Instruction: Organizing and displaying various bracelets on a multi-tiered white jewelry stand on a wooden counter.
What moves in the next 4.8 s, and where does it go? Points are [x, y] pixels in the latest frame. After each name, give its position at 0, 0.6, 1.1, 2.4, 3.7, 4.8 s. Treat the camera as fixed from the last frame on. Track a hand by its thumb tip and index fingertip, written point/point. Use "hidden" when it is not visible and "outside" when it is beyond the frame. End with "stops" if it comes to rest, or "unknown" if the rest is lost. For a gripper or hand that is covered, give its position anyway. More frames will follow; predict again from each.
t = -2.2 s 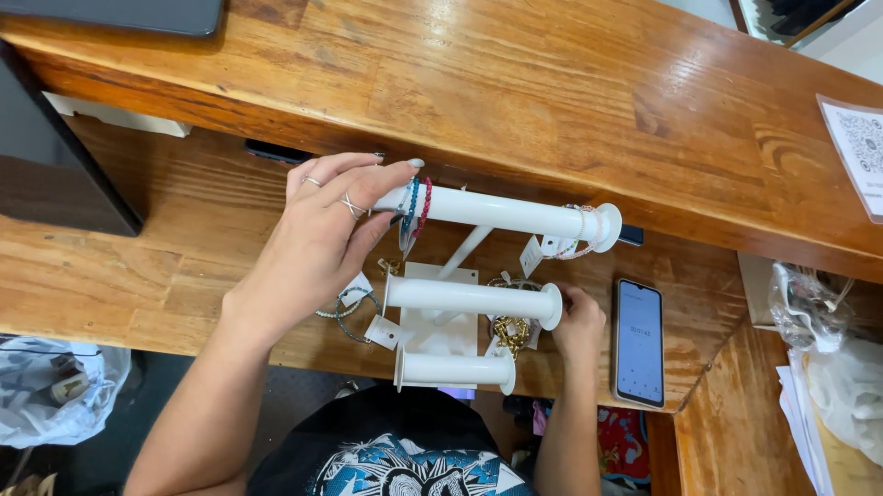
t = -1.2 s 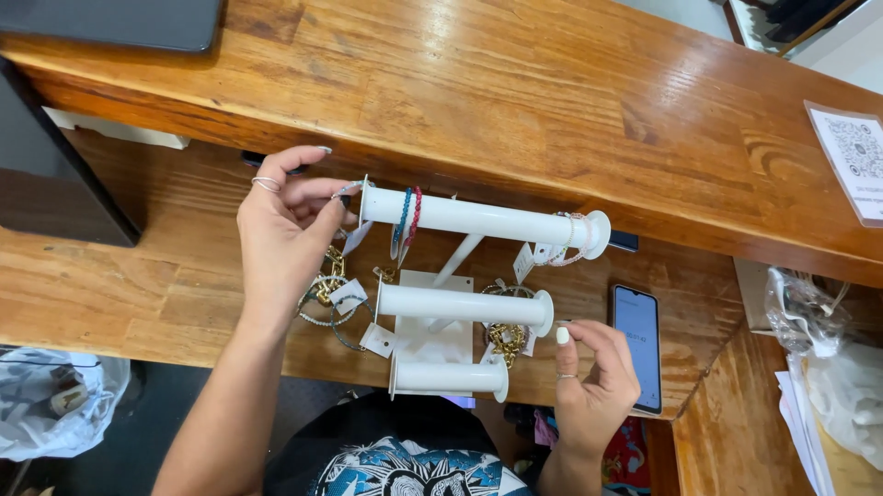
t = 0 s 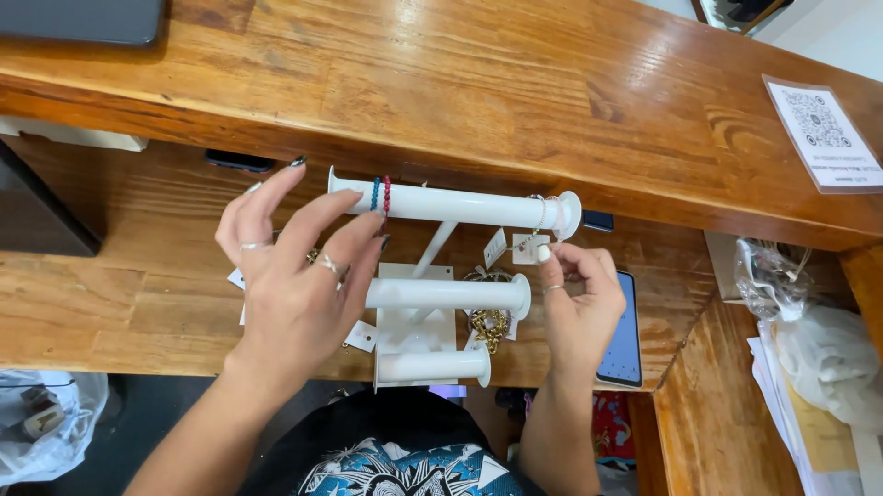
red beaded bracelet: [386, 198] [386, 198] [386, 198] [386, 198] [330, 196] [348, 320]
teal beaded bracelet: [375, 196] [361, 189] [349, 184] hidden hidden hidden
thin pale beaded bracelet: [535, 216] [535, 216] [535, 216] [542, 220] [556, 239] [516, 329]
lilac beaded bracelet: [555, 218] [561, 246] hidden hidden hidden hidden
left hand: [369, 224]/[378, 223] [358, 203]/[378, 183] [340, 192]/[267, 118] [398, 235]/[397, 230] [314, 205]/[312, 167] [331, 330]/[322, 297]
right hand: [544, 252]/[547, 249] [563, 232]/[561, 224] [522, 299]/[515, 280] [562, 219]/[562, 213] [586, 228]/[579, 222] [529, 346]/[528, 349]

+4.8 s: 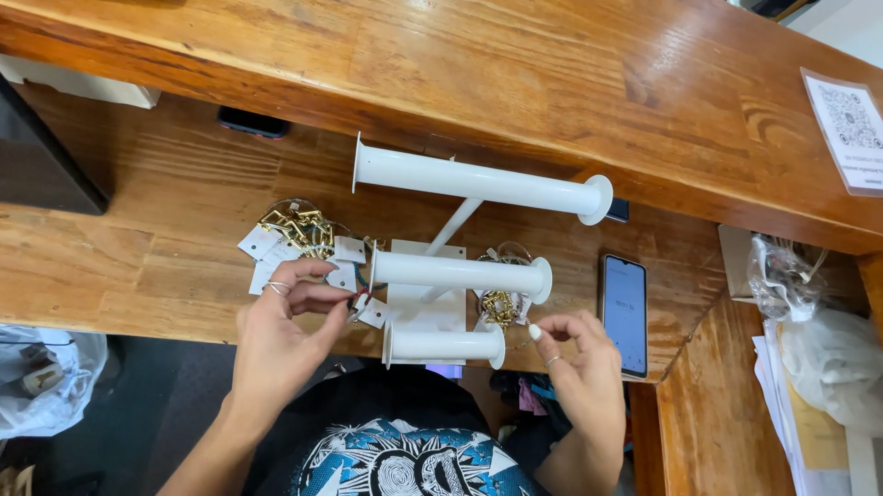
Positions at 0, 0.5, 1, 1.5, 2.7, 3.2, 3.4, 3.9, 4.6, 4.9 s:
red beaded bracelet: [360, 298] [397, 340] [421, 341] [430, 348] stops
thin pale beaded bracelet: [527, 317] [484, 347] [480, 345] [466, 346] stops
gold chain bracelet: [497, 306] [497, 306] [497, 306] [497, 306] [574, 271] [529, 293] [518, 290] [513, 287] stops
gold rectangular-link bracelet: [299, 230] [299, 230] [299, 230] [299, 230] [319, 242] [316, 220] [302, 210] [346, 236] [405, 275] [419, 271]
left hand: [342, 307]/[334, 273] [386, 362]/[382, 329] [413, 370]/[414, 377] [408, 394]/[392, 383] [309, 221]/[309, 211] [299, 209]/[295, 205] [285, 200]/[275, 197] [325, 230]/[331, 217] [370, 303]/[372, 266] [389, 287]/[388, 227]
right hand: [538, 334]/[537, 337] [498, 370]/[499, 372] [481, 369]/[481, 369] [537, 331]/[540, 329] [587, 274]/[578, 274] [539, 308]/[537, 305] [529, 317]/[527, 312] [527, 328]/[529, 306] [579, 304]/[578, 295] [530, 303]/[530, 286]

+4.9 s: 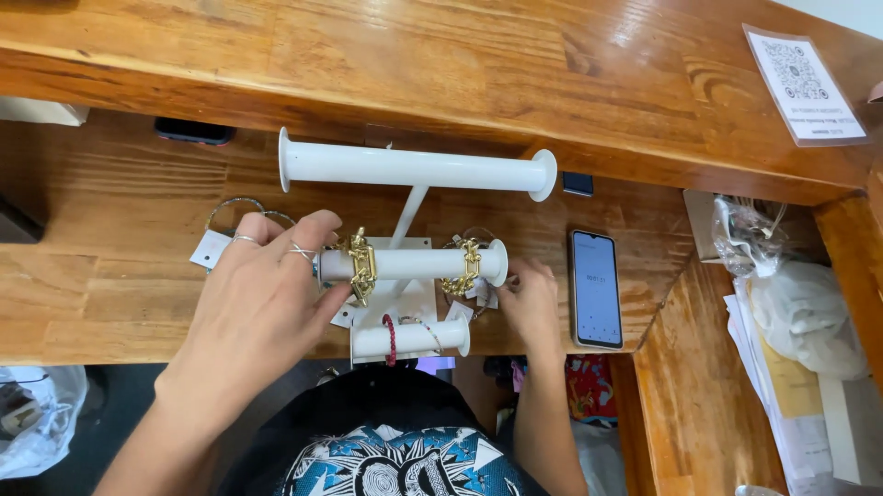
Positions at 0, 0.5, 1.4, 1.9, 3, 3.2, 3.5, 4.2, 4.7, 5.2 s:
lilac beaded bracelet: hidden hidden [544, 169] [512, 188] stops
light blue beaded bracelet: [267, 234] [267, 234] [267, 234] [276, 237] [286, 162] [298, 169] [353, 179] [356, 192] stops
thin pink beaded bracelet: hidden hidden hidden hidden hidden hidden hidden hidden [502, 244] [485, 278]
left hand: [342, 285]/[330, 224] [329, 295]/[342, 207] [284, 276]/[279, 242] [262, 222]/[258, 212] [250, 121]/[263, 125] [275, 138]/[292, 132] [341, 213]/[341, 196] [259, 256]/[261, 237] [287, 282]/[289, 258] [288, 272]/[287, 260]
right hand: [501, 286]/[499, 269] [490, 283]/[492, 266] [567, 150]/[574, 143] [502, 242]/[502, 214] [516, 308]/[520, 287] [521, 312]/[528, 292] [545, 283]/[550, 264] [485, 271]/[476, 256] [525, 243]/[523, 239] [487, 306]/[489, 302]

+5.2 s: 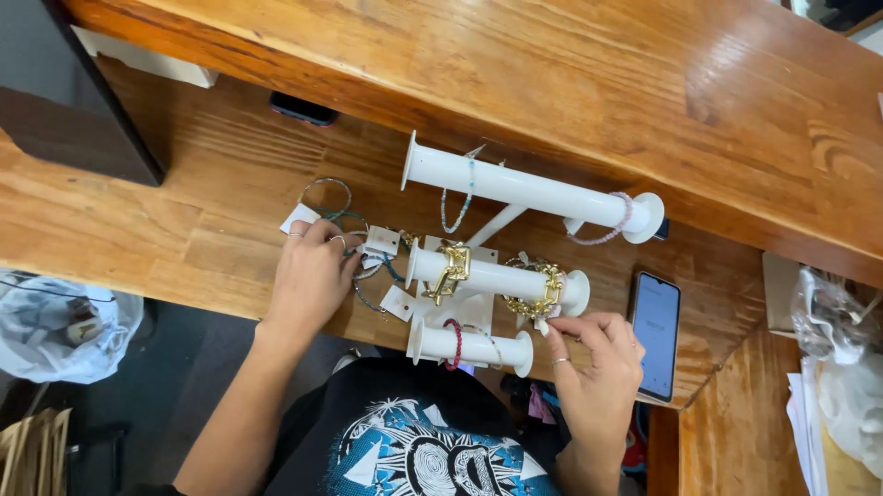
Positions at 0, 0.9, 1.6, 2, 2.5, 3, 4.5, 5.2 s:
teal beaded bracelet: [386, 267] [380, 238] [427, 268] stops
gray-green beaded bracelet: [373, 291] [373, 291] [373, 291] [373, 291] [373, 291] [373, 291] [364, 267] [419, 258]
left hand: [357, 253]/[358, 242] [383, 233]/[377, 233] [417, 323]/[411, 314] [391, 300]/[397, 290] [339, 272]/[357, 230] [338, 262]/[362, 235] [360, 263]/[357, 265] [406, 263]/[412, 260]
right hand: [548, 329]/[551, 326] [577, 344]/[579, 341] [576, 342]/[575, 340] [567, 313]/[565, 312] [558, 312]/[561, 299] [546, 313]/[547, 299] [577, 269]/[584, 254] [619, 295]/[627, 285]

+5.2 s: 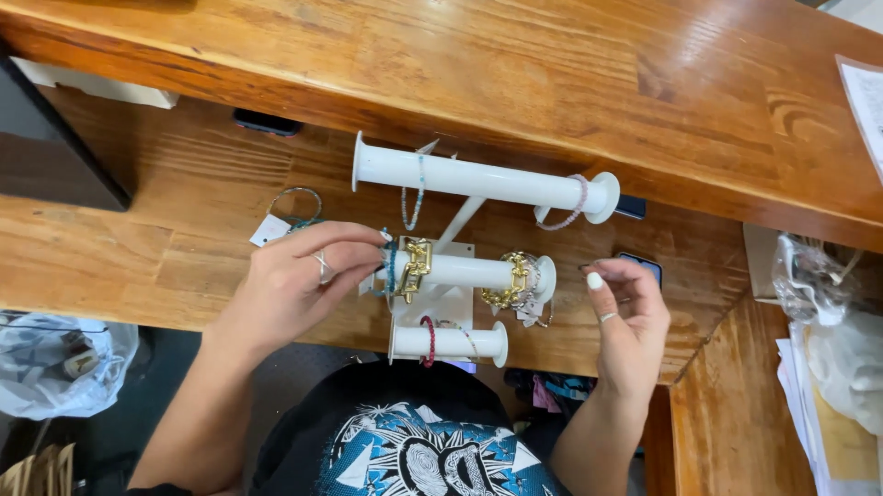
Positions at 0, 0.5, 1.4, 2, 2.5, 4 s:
gray-green beaded bracelet: [384, 259] [408, 271] stops
pale pink charm bracelet: hidden hidden [628, 222] [597, 203] [594, 207] [581, 201]
white beaded charm bracelet: [344, 259] [344, 259] [344, 259] [344, 259] hidden [324, 229]
left hand: [372, 265]/[378, 261] [389, 282]/[407, 266] [332, 271]/[345, 259] [328, 259]/[336, 252] [332, 264]/[341, 255] [314, 228]/[312, 223]
right hand: [593, 278]/[601, 267] [558, 283]/[550, 272] [653, 195]/[650, 193] [632, 174]/[608, 159] [597, 190]/[603, 170] [564, 243]/[581, 218]

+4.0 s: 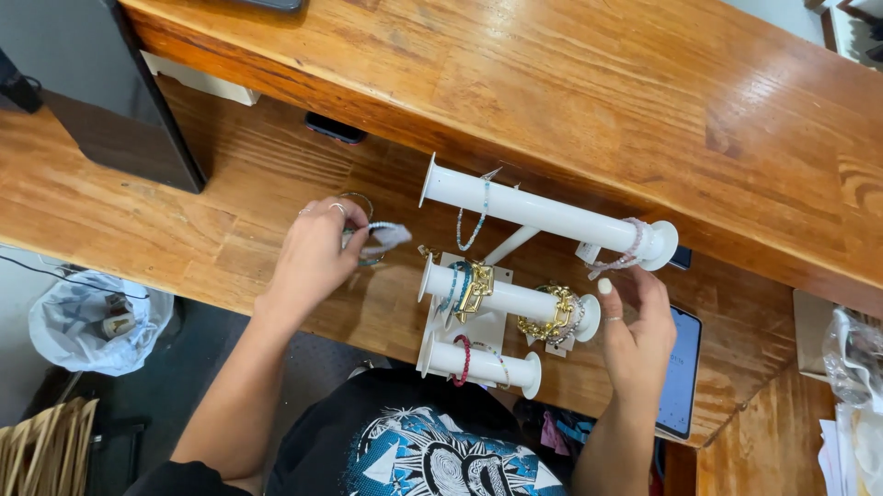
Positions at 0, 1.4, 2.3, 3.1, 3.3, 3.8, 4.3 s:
white beaded charm bracelet: [373, 236] [438, 197] [448, 185] stops
green and gold beaded bracelet: [355, 208] [355, 208] [355, 208] [355, 208] [355, 208] [365, 206] [395, 220]
left hand: [364, 234]/[363, 229] [470, 212]/[452, 172] [364, 369]/[380, 323] [330, 237]/[330, 237] [326, 225]/[330, 219] [370, 207]/[360, 209] [386, 215]/[380, 216]
right hand: [607, 284]/[627, 261] [633, 333]/[650, 311] [556, 330]/[555, 330] [591, 345]/[594, 349] [571, 344]/[575, 347] [603, 364]/[609, 365] [617, 359]/[623, 363]

